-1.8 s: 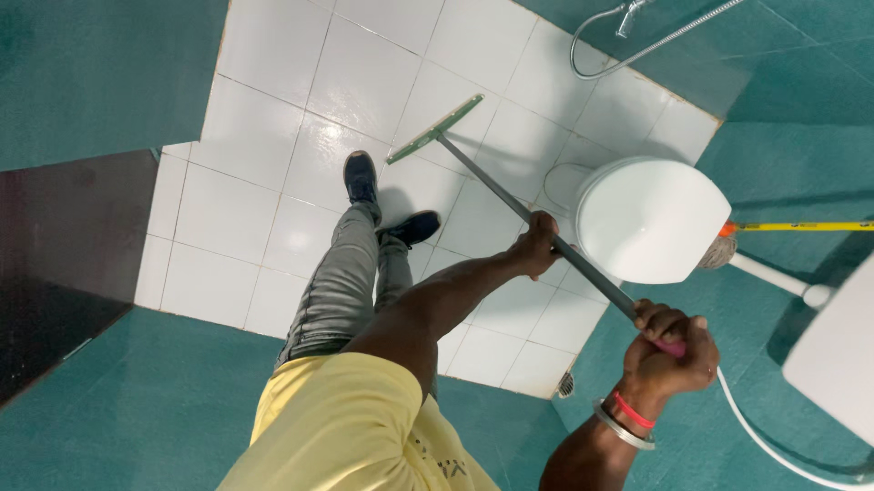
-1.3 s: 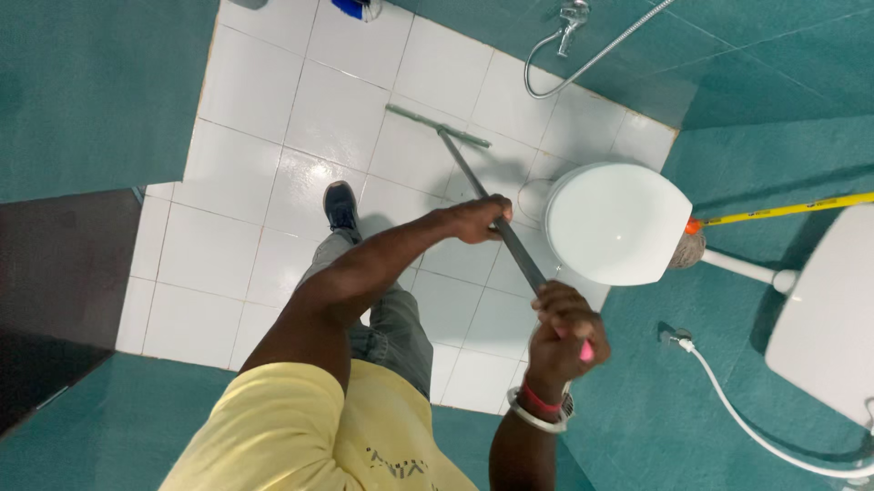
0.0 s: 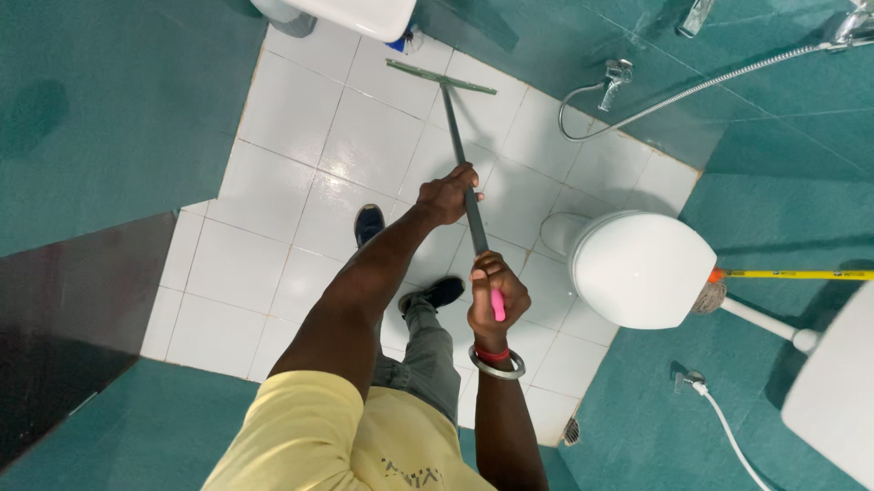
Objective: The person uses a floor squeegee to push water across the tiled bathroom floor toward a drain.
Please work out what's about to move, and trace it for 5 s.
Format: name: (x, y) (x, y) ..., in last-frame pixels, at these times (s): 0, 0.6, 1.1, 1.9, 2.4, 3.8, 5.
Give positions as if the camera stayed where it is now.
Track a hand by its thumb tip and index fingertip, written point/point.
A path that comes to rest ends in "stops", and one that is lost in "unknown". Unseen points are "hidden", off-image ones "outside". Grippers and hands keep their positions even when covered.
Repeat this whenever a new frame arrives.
floor squeegee with green head, gray handle and pink tip: (460, 157) (545, 286) (445, 276) (534, 330) (479, 279) (616, 414) (587, 143)
left hand: (482, 194)/(472, 187) (565, 309)/(565, 299) (446, 282)/(443, 271) (550, 346)/(533, 348) (472, 286)/(463, 278) (591, 460)/(569, 446) (565, 188)/(556, 180)
right hand: (481, 267)/(483, 289) (690, 432)/(685, 432) (572, 421)/(551, 408) outside/(661, 486) (587, 412)/(565, 421) outside (641, 277)/(616, 280)

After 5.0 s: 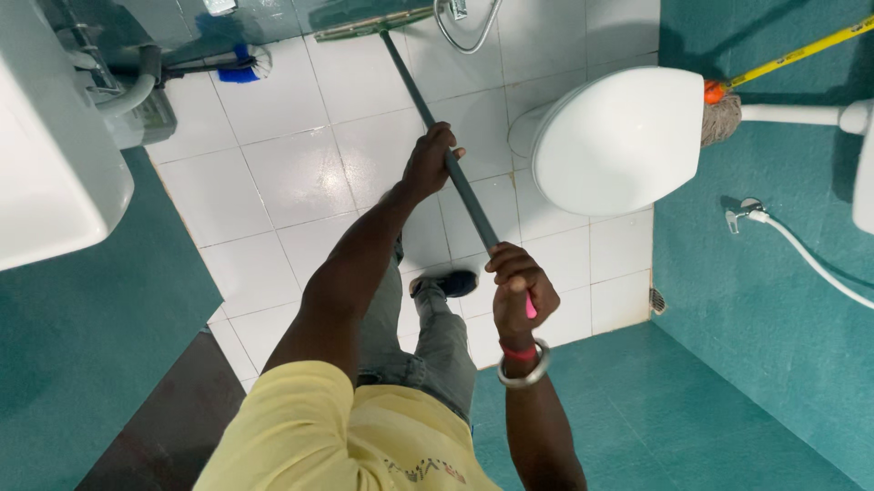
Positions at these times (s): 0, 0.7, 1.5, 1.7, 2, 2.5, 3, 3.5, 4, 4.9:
floor squeegee with green head, gray handle and pink tip: (429, 120) (529, 269) (587, 351) (539, 311) (528, 202) (549, 127) (610, 53) (691, 35) (814, 0) outside
left hand: (463, 149)/(449, 146) (552, 282)/(547, 277) (600, 366)/(602, 353) (547, 320)/(551, 311) (539, 212)/(535, 210) (551, 150)/(546, 150) (583, 103)/(574, 104) (654, 81)/(641, 82) (735, 84)/(719, 80) (727, 63)/(734, 35)
right hand: (521, 279)/(507, 285) (723, 423)/(697, 432) outside outside (648, 433)/(610, 396) (678, 323)/(630, 301) (809, 192)/(750, 216) outside outside outside

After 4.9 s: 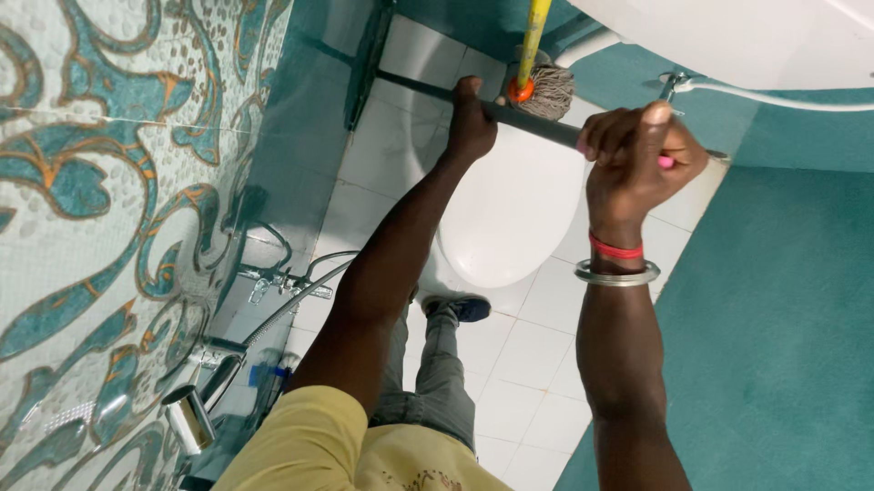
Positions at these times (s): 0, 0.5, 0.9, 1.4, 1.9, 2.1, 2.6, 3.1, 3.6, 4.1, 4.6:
floor squeegee with green head, gray handle and pink tip: (448, 95) (474, 141) (448, 216) (453, 315) (482, 347) (499, 353) (559, 361) (579, 422) (575, 438) (606, 428) (667, 374)
left hand: (500, 101)/(479, 85) (530, 169)/(505, 163) (492, 254)/(459, 246) (498, 327)/(464, 319) (527, 355)/(498, 341) (551, 347)/(520, 348) (609, 336)/(586, 354) (589, 409)/(571, 407) (562, 444)/(547, 448) (593, 429)/(588, 421) (656, 381)/(654, 380)
right hand: (664, 114)/(624, 156) (682, 234)/(639, 253) (537, 373)/(516, 381) (546, 475)/(530, 483) outside outside outside/(741, 474) outside outside outside (605, 440)/(626, 446)

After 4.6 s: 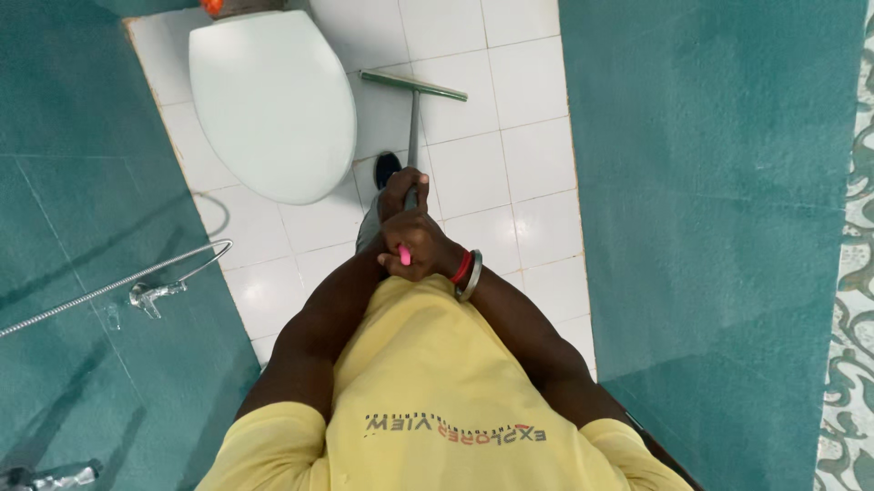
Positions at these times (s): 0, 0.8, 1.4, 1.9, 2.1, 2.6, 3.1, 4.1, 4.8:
floor squeegee with green head, gray handle and pink tip: (412, 161) (390, 58) outside outside outside outside outside (389, 67) outside
left hand: (424, 176)/(419, 177) (431, 121)/(422, 108) outside outside outside outside (568, 17)/(562, 1) (396, 125)/(405, 105) (540, 49)/(530, 36)
right hand: (387, 259)/(409, 253) (381, 93)/(397, 101) outside outside outside outside outside (434, 187)/(435, 186) outside

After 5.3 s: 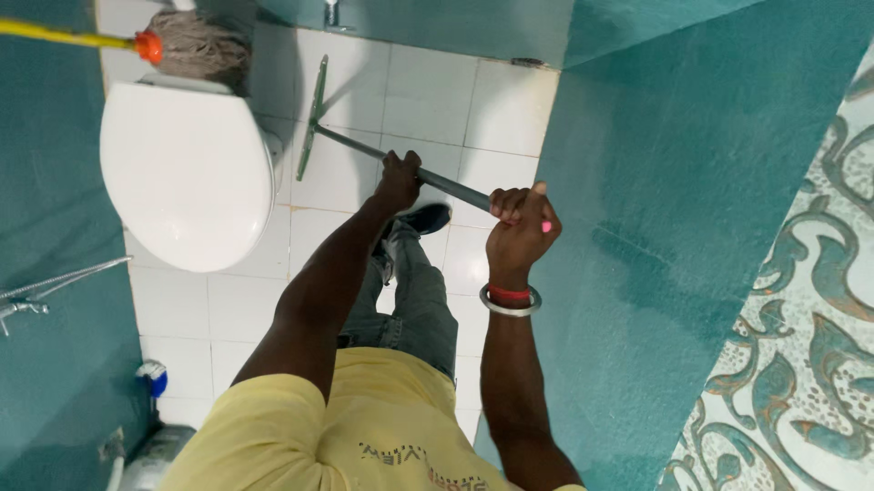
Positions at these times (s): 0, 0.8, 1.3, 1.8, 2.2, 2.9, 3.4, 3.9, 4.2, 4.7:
floor squeegee with green head, gray handle and pink tip: (381, 155) (435, 162) (351, 161) (333, 146) (273, 126) (324, 141) (349, 156) (358, 223) (353, 286) (373, 294)
left hand: (421, 179)/(418, 167) (441, 163)/(433, 151) (341, 192)/(342, 177) (343, 176)/(338, 162) (259, 132)/(252, 130) (331, 158)/(319, 161) (357, 182)/(350, 165) (379, 272)/(364, 259) (371, 315)/(358, 303) (370, 294)/(374, 275)
right hand: (544, 188)/(517, 221) (471, 180)/(477, 226) (173, 214)/(203, 231) (138, 201)/(198, 218) (40, 175)/(107, 160) (160, 188)/(200, 201) (224, 203)/(248, 222) (250, 332)/(264, 338) (261, 371)/(286, 398) (258, 373)/(285, 372)

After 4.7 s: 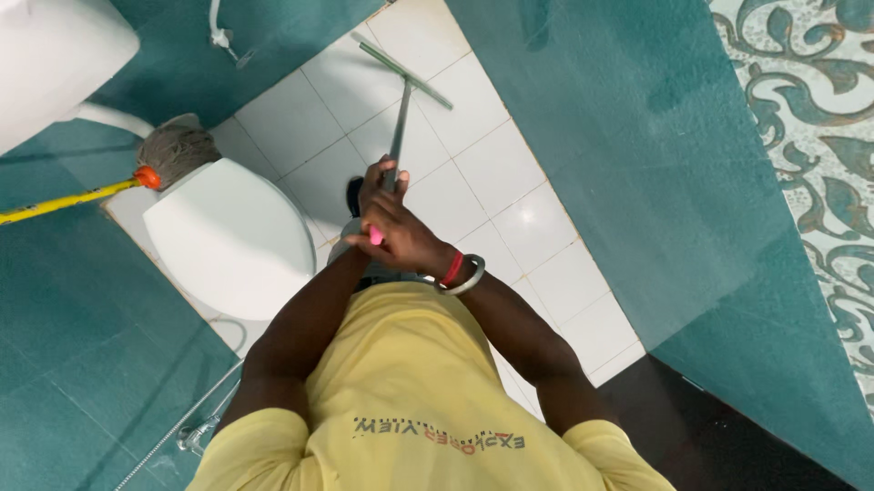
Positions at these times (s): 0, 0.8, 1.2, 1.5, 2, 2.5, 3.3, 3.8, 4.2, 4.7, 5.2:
floor squeegee with green head, gray handle and pink tip: (395, 153) (237, 124) (224, 75) (235, 68) (231, 102) (239, 80) (312, 83) (397, 98) (445, 182) (396, 139) (293, 123)
left hand: (405, 181)/(396, 166) (239, 144)/(225, 134) (226, 98)/(213, 87) (242, 98)/(230, 88) (244, 129)/(235, 125) (249, 110)/(243, 104) (343, 133)/(333, 131) (427, 155)/(416, 140) (472, 228)/(452, 224) (406, 172)/(396, 160) (288, 149)/(291, 134)
right hand: (351, 243)/(371, 233) (146, 214)/(157, 191) (115, 143)/(130, 128) (128, 136)/(143, 122) (129, 182)/(144, 165) (140, 151)/(157, 136) (242, 163)/(277, 157) (376, 181)/(395, 182) (432, 273)/(460, 262) (350, 225)/(366, 215) (211, 214)/(231, 200)

